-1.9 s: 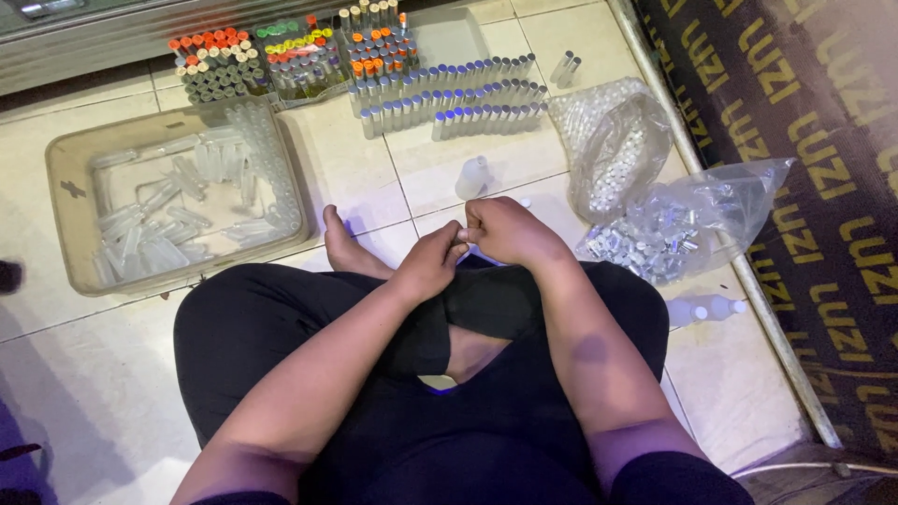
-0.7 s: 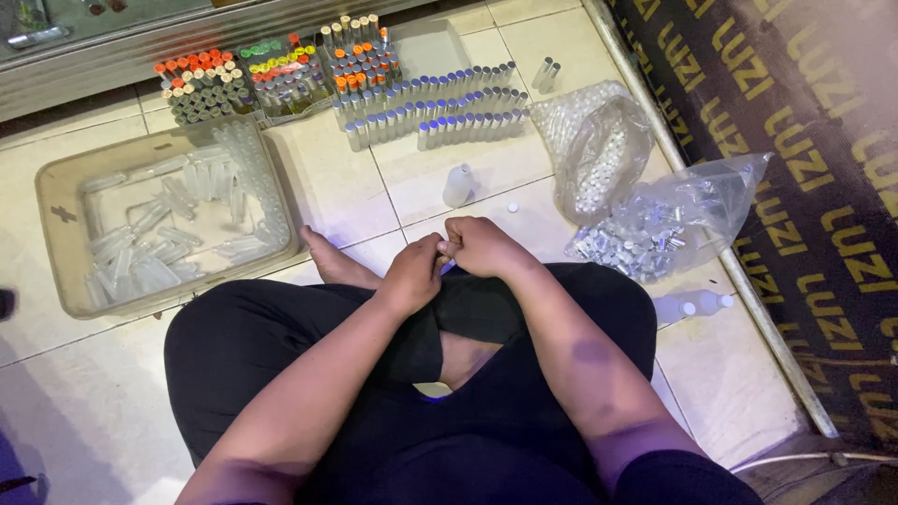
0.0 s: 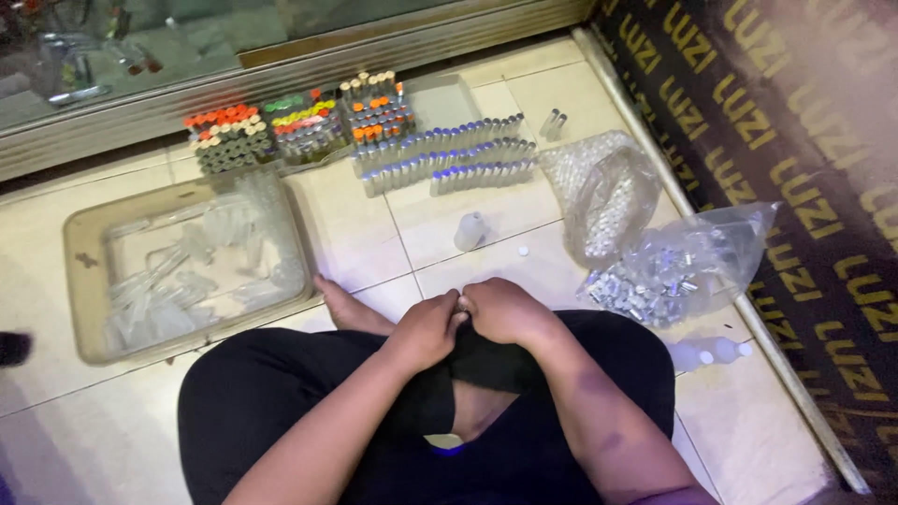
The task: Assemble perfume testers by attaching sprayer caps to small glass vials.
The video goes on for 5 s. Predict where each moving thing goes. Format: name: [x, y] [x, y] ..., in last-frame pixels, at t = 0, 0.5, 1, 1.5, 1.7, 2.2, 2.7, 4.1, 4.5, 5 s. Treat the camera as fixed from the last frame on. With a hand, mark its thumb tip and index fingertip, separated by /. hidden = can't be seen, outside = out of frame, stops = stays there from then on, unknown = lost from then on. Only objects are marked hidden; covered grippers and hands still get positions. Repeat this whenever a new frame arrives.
small clear glass vial with white tip: [460, 306] [455, 303] [462, 281] [462, 278] [458, 269] [458, 258] [456, 255] [450, 279] stops
left hand: [464, 315]/[460, 311] [450, 315]/[450, 291] [467, 282]/[472, 282] [463, 278]/[470, 287] [457, 270]/[467, 277] [462, 262]/[470, 260] [459, 261]/[467, 260] [461, 285]/[464, 277] [458, 285]/[457, 268] [459, 287]/[454, 273]
right hand: [466, 303]/[469, 316] [460, 302]/[461, 310] [564, 296]/[565, 297] [659, 293]/[662, 301] [691, 283]/[678, 285] [658, 272]/[660, 275] [657, 273]/[658, 267] [473, 273]/[467, 255] [470, 278]/[467, 257] [471, 280]/[467, 265]

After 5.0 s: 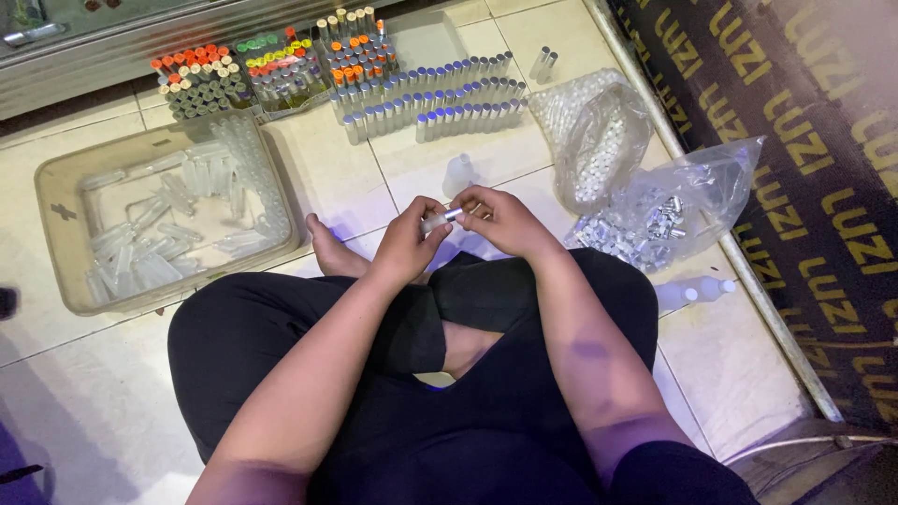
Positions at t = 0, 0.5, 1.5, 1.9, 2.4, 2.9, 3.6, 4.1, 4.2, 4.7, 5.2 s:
small clear glass vial with white tip: [435, 222] [434, 223] [435, 224] [435, 225] [434, 229] [436, 226] [436, 225] [499, 179] [419, 231] [425, 223] [431, 222]
silver metal cap: [453, 215] [453, 216] [452, 217] [451, 222] hidden hidden [456, 220] [527, 183] [441, 224] [445, 220] [454, 223]
left hand: [447, 226]/[441, 212] [446, 228]/[440, 214] [445, 228]/[441, 218] [447, 231]/[440, 221] [446, 235]/[436, 227] [448, 233]/[435, 224] [462, 255]/[433, 218] [348, 150]/[395, 155] [387, 168]/[434, 177] [401, 157]/[436, 170] [335, 185]/[403, 164]
right hand: [459, 218]/[454, 204] [458, 202]/[456, 205] [457, 216]/[455, 213] [451, 215]/[451, 220] [444, 216]/[447, 233] [442, 207]/[449, 237] [437, 210]/[444, 222] [487, 175]/[487, 182] [419, 216]/[421, 221] [420, 211]/[426, 216] [473, 213]/[475, 190]

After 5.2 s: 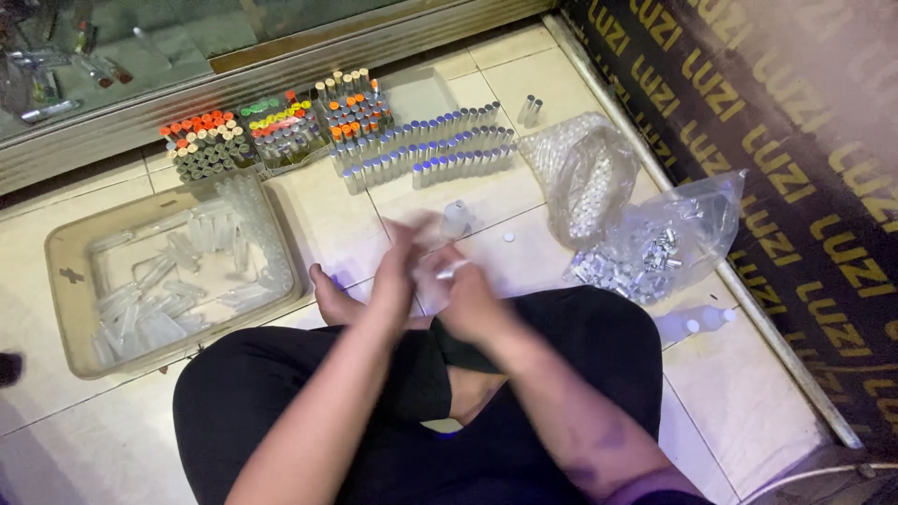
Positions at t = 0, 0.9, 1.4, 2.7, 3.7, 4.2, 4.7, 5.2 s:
small clear glass vial with white tip: [429, 271] [497, 227] [444, 270] [558, 194] [436, 278] [415, 291] [410, 272] [423, 271]
silver metal cap: [452, 271] [528, 223] [473, 254] [590, 202] [460, 264] [440, 278] [440, 272] [448, 271]
left hand: [335, 242]/[400, 216] [313, 209]/[362, 204] [350, 216]/[403, 227] [272, 205]/[318, 193] [357, 222]/[401, 223] [369, 232]/[421, 241] [374, 222]/[430, 223] [334, 206]/[404, 195]
right hand: [470, 260]/[471, 238] [504, 228]/[505, 224] [459, 257]/[459, 250] [554, 204]/[559, 195] [449, 266]/[445, 263] [420, 281]/[421, 274] [409, 276]/[415, 264] [470, 247]/[474, 238]

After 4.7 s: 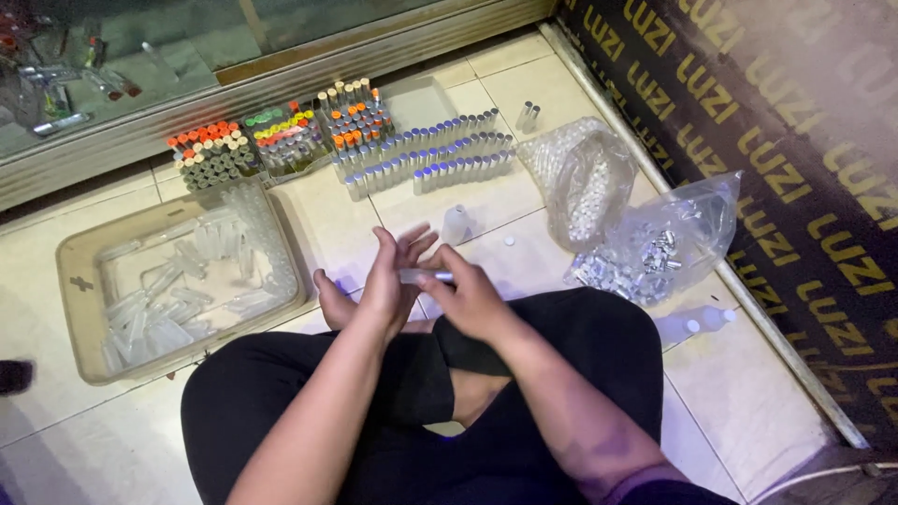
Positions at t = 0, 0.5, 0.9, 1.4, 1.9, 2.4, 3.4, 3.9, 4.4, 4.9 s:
small clear glass vial with white tip: [414, 276] [427, 275] [562, 209] [465, 278] [417, 283] [408, 293] [578, 195] [569, 202] [492, 232] [426, 285]
silver metal cap: [443, 276] [451, 274] [596, 219] [491, 265] [442, 279] [437, 288] [609, 225] [602, 213] [523, 228] [452, 270]
left hand: [379, 227]/[434, 229] [341, 212]/[409, 202] [308, 218]/[367, 209] [322, 220]/[383, 215] [350, 225]/[422, 228] [365, 229]/[429, 227] [308, 215]/[323, 220] [298, 218]/[332, 207] [340, 225]/[385, 222] [377, 234]/[420, 240]
right hand: [414, 280]/[419, 269] [473, 251]/[477, 243] [562, 231]/[561, 216] [483, 270]/[482, 261] [422, 286]/[427, 279] [406, 288]/[411, 282] [552, 229]/[556, 216] [559, 201]/[570, 198] [494, 238]/[500, 227] [437, 271]/[438, 267]

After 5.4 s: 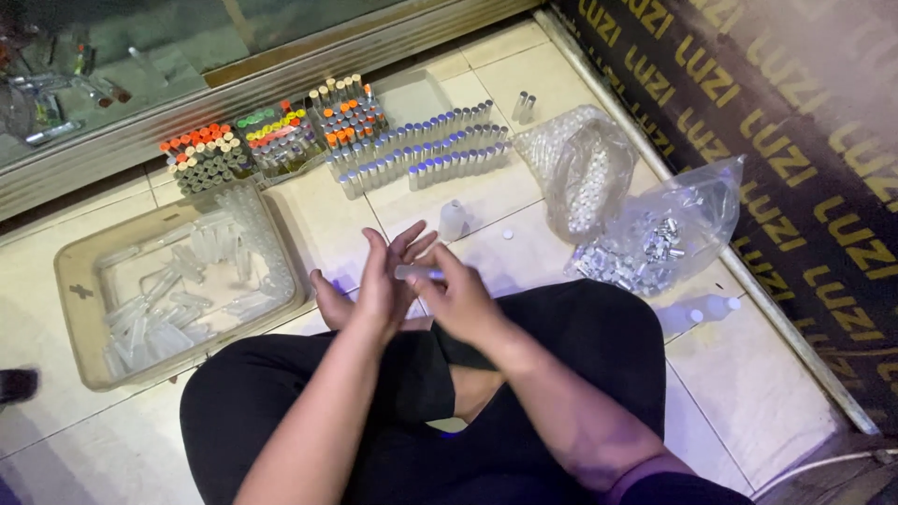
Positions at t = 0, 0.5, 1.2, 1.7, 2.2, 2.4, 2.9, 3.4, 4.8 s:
small clear glass vial with white tip: [410, 272] [419, 270] [399, 282] [408, 288] [543, 197] [396, 288] [436, 274] [535, 202] [396, 293]
silver metal cap: [436, 275] [447, 271] [428, 280] [434, 285] [581, 216] [429, 284] [469, 265] [576, 223] [429, 288]
left hand: [368, 231]/[426, 225] [335, 225]/[398, 210] [347, 235]/[425, 226] [327, 226]/[405, 210] [296, 223]/[360, 205] [328, 229]/[402, 215] [310, 219]/[378, 200] [279, 218]/[332, 190] [336, 235]/[410, 215]
right hand: [411, 279]/[415, 266] [468, 244]/[469, 237] [406, 282]/[410, 277] [452, 245]/[457, 237] [518, 230]/[523, 211] [395, 293]/[405, 282] [488, 257]/[487, 253] [521, 210]/[525, 209] [398, 291]/[405, 285]

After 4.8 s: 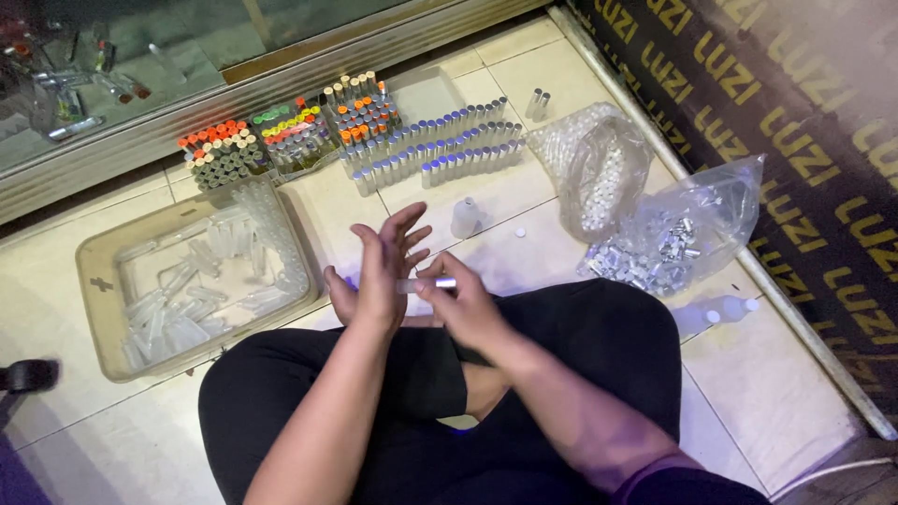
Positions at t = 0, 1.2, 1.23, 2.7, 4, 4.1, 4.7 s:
small clear glass vial with white tip: [411, 286] [414, 272] [414, 274] [559, 198] [590, 195] [460, 258] [449, 265]
silver metal cap: [445, 282] [443, 268] [444, 268] [596, 220] [627, 228] [496, 259] [485, 264]
left hand: [354, 227]/[427, 208] [363, 225]/[434, 217] [358, 227]/[430, 218] [330, 218]/[397, 213] [318, 214]/[390, 204] [337, 217]/[419, 207] [340, 218]/[419, 209]
right hand: [414, 284]/[420, 279] [412, 273]/[424, 267] [415, 274]/[428, 267] [555, 219]/[565, 201] [577, 211]/[582, 208] [499, 251]/[505, 246] [492, 257]/[498, 249]

